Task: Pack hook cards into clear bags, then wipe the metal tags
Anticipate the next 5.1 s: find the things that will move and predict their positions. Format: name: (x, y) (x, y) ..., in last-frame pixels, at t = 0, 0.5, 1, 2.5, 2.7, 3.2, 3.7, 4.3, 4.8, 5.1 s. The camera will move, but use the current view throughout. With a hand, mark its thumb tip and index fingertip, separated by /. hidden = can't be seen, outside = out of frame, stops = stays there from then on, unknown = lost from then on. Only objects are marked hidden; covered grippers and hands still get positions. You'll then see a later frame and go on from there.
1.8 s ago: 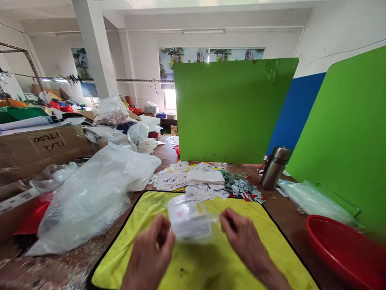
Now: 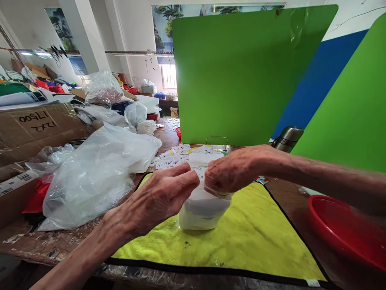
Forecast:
left hand: (192, 184)/(196, 192) (193, 187)/(199, 192) (190, 186)/(197, 182) (183, 175)/(180, 178) (183, 175)/(178, 178) (184, 174)/(180, 178) (183, 173)/(179, 177) (186, 175)/(184, 179) (188, 176)/(187, 179) (190, 176)/(189, 179)
right hand: (216, 152)/(220, 168) (219, 189)/(219, 195) (209, 184)/(206, 186) (232, 173)/(233, 174) (233, 172)/(234, 174) (226, 177)/(227, 167) (219, 174)/(218, 174) (211, 179)/(209, 173) (208, 176)/(212, 180) (201, 174)/(206, 182)

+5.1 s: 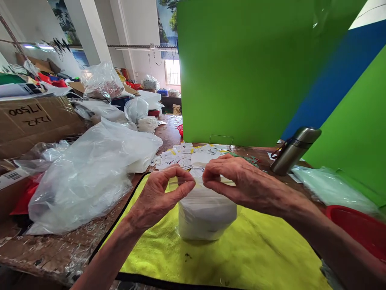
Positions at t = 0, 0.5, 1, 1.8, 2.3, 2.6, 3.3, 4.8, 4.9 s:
clear zip bag of white cards: (206, 209) (215, 214) (211, 214) (214, 209) (213, 208) (215, 209) (214, 210) (206, 208) (206, 209)
right hand: (208, 181)/(213, 191) (203, 183)/(205, 192) (212, 183)/(213, 191) (230, 181)/(233, 190) (243, 181)/(241, 184) (244, 182)/(245, 187) (237, 181)/(241, 191) (206, 176)/(213, 183) (200, 179)/(203, 181)

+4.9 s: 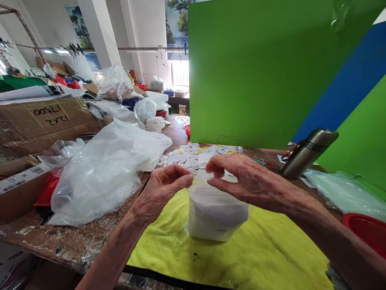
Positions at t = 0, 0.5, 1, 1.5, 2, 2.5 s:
left hand: (194, 177)/(191, 180) (196, 177)/(193, 182) (195, 173)/(190, 178) (193, 174)/(190, 179) (199, 182)/(192, 184) (194, 185)/(190, 189)
right hand: (210, 179)/(213, 181) (200, 176)/(206, 186) (250, 173)/(252, 181) (250, 166)/(251, 168) (197, 182)/(202, 190) (196, 184)/(202, 193)

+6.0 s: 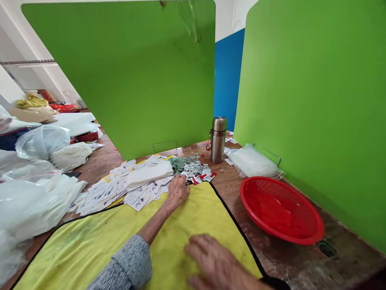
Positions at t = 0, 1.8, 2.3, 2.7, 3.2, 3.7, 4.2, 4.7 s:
bunch of metal tags: (198, 172) (195, 172) (196, 174) (193, 174) (192, 172) (191, 171) (181, 226) (185, 234)
left hand: (186, 186)/(188, 181) (186, 175)/(182, 171) (186, 176)/(182, 171) (186, 176)/(182, 170) (188, 175)/(183, 169) (192, 174)/(188, 168) (185, 252)/(184, 228) (176, 250)/(182, 230)
right hand: (186, 273)/(182, 253) (193, 159)/(194, 160) (190, 162)/(192, 164) unknown

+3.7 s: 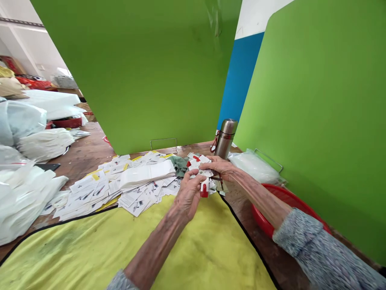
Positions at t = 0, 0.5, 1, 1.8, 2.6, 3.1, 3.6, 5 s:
bunch of metal tags: (203, 174) (193, 236) (198, 249) stops
green wiping cloth: (179, 165) (179, 165) (179, 165) (179, 165) (192, 163) (144, 272) outside (188, 270)
left hand: (205, 178)/(198, 171) (201, 268)/(195, 238) (184, 263)/(189, 239) (168, 258)/(173, 265) (140, 262)/(139, 267) outside outside (160, 223)/(159, 233)
right hand: (197, 170)/(200, 165) (191, 230)/(189, 224) (228, 230)/(219, 213) (213, 191)/(212, 195) (190, 140)/(189, 143) (149, 279)/(132, 284) outside (172, 280)/(170, 253)

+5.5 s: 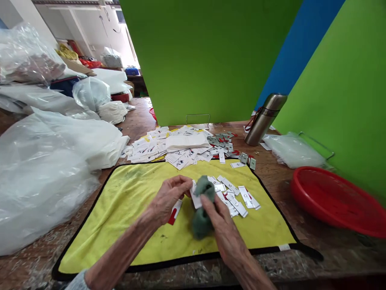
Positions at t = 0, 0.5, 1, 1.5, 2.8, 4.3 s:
green wiping cloth: (203, 206) (201, 237) (208, 236) (194, 209) (205, 237) (213, 215)
silver metal tag: (195, 195) (171, 210) stops
silver metal tag: hidden hidden hidden hidden (212, 179) (206, 187)
left hand: (197, 183)/(192, 186) (196, 181)/(196, 180) (214, 180)/(215, 181) (195, 183)/(191, 186) (209, 178)/(208, 181) (214, 183)/(206, 183)
right hand: (200, 201)/(195, 195) (194, 229)/(188, 227) (209, 227)/(208, 215) (203, 216)/(194, 198) (198, 228)/(194, 229) (207, 194)/(205, 191)

